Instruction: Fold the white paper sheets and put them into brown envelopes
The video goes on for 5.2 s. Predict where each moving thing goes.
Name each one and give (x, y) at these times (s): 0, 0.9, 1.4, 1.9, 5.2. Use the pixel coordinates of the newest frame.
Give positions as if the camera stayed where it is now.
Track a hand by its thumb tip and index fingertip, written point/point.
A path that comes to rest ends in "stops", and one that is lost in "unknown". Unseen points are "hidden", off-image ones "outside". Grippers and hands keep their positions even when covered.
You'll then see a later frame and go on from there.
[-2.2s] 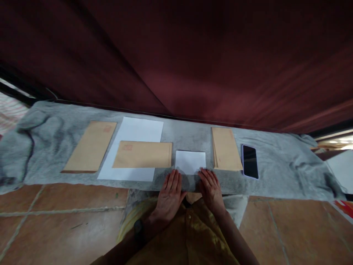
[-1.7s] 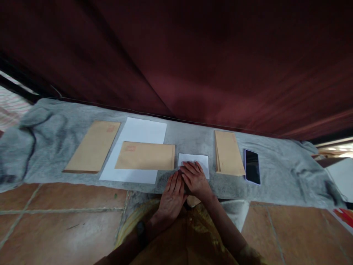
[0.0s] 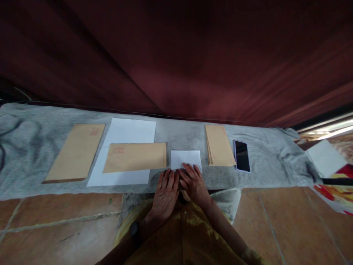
brown envelope: (136, 158) (136, 158) (137, 157) (136, 158) (148, 189)
left hand: (176, 188)/(178, 174) (176, 190)/(174, 174) (149, 170)/(148, 147) (152, 172)/(155, 146) (156, 196)/(181, 185)
right hand: (182, 182)/(178, 171) (193, 182)/(188, 172) (190, 181)/(186, 171) (167, 173)/(164, 162) unknown

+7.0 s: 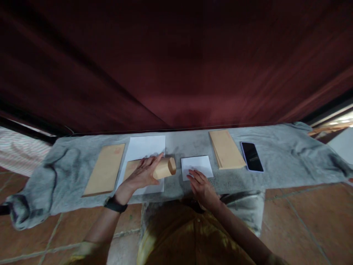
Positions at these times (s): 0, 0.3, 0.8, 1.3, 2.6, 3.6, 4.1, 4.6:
right hand: (193, 185)/(187, 177) (189, 188)/(185, 178) (208, 171)/(211, 162) (206, 170)/(210, 164) (199, 185)/(195, 176) (201, 187)/(194, 177) (187, 177)/(182, 168) (192, 171)/(189, 161)

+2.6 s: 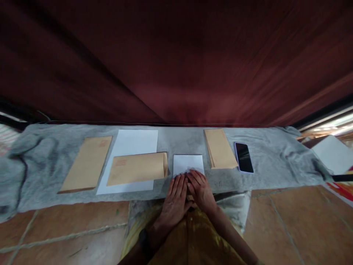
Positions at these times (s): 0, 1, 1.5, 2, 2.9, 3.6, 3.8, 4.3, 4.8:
left hand: (192, 200)/(189, 179) (193, 198)/(188, 180) (191, 195)/(188, 182) (186, 192)/(188, 180) (185, 193)/(187, 177) (153, 184)/(158, 156) (152, 183)/(158, 155) (153, 180)/(158, 151) (154, 179)/(157, 150)
right hand: (190, 185)/(187, 175) (191, 187)/(185, 176) (178, 175)/(174, 166) (184, 170)/(181, 159) (200, 170)/(201, 171) (200, 172)/(199, 173) (200, 172)/(198, 174) (201, 172)/(199, 172) (195, 167)/(192, 166)

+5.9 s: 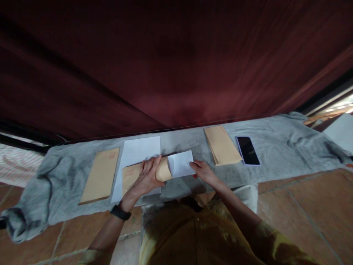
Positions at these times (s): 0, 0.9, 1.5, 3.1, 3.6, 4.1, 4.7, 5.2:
brown envelope: (146, 174) (153, 173) (160, 171) (166, 164) (183, 152) (184, 153) (183, 156) (181, 158)
left hand: (162, 182)/(160, 156) (166, 183)/(166, 156) (170, 182)/(172, 155) (172, 179)/(181, 155) (181, 174)/(170, 161) (185, 171)/(182, 169) (182, 174)/(179, 169) (179, 178)/(177, 173)
right hand: (190, 164)/(189, 170) (181, 169)/(181, 176) (180, 172)/(178, 176) (184, 172)/(185, 171) (189, 170)/(190, 167) unknown

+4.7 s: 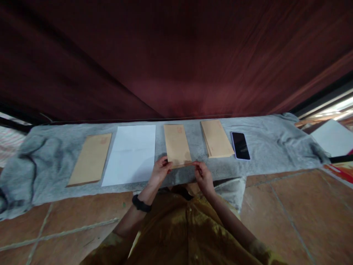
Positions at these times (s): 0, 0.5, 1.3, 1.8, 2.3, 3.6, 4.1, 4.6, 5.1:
left hand: (175, 163)/(172, 159) (172, 167)/(170, 163) (185, 151)/(184, 141) (172, 173)/(176, 162) (171, 171)/(173, 166) (183, 182)/(185, 171) (181, 183)/(180, 170) (178, 182)/(174, 169) (175, 181)/(176, 169)
right hand: (194, 169)/(192, 165) (184, 176)/(179, 165) (183, 175)/(179, 165) (185, 174)/(180, 165) (187, 170)/(183, 166) (185, 180)/(180, 168) (188, 180)/(183, 169) (191, 179)/(186, 168) (179, 180)/(177, 168)

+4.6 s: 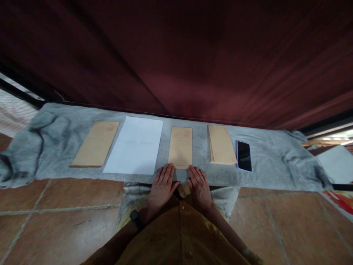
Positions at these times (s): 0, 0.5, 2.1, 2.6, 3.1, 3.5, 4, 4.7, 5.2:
brown envelope: (181, 146) (181, 147) (183, 143) (194, 139) (186, 148) (183, 148) stops
left hand: (177, 181)/(176, 167) (175, 180)/(177, 168) (182, 163)/(175, 166) (179, 162)/(178, 164) (182, 166)/(180, 164) (175, 168)/(174, 160) (172, 168)/(172, 161) (182, 184)/(184, 171) (188, 184)/(190, 171)
right hand: (190, 180)/(188, 169) (179, 179)/(178, 167) (188, 170)/(186, 164) (193, 164)/(194, 167) (186, 168)/(184, 171) (192, 177)/(188, 171) (186, 181)/(182, 169) (193, 180)/(189, 169) (191, 180)/(189, 168)

